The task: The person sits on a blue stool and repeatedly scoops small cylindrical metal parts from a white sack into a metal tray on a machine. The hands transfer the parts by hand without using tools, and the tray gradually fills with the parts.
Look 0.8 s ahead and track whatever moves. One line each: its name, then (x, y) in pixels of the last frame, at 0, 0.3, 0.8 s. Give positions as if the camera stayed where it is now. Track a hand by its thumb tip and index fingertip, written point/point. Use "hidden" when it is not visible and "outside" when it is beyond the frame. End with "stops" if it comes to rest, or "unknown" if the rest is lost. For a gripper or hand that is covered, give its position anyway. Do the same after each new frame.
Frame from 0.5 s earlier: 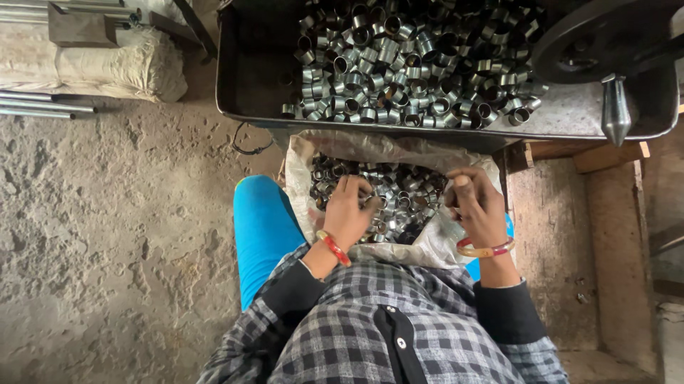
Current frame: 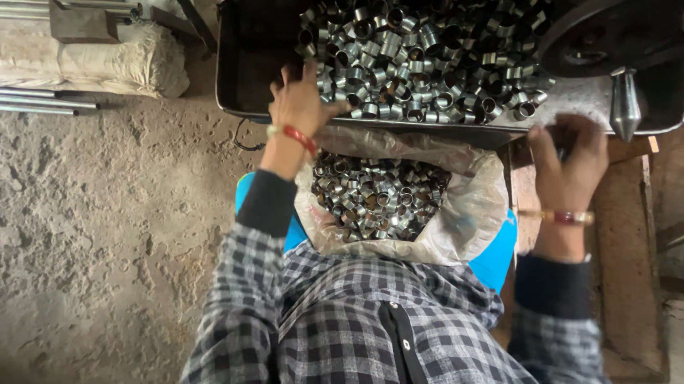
left hand: (345, 109)/(310, 59) (329, 91)/(317, 45) (294, 68)/(287, 38)
right hand: (530, 130)/(556, 118) (511, 120)/(524, 90) (553, 86)/(559, 75)

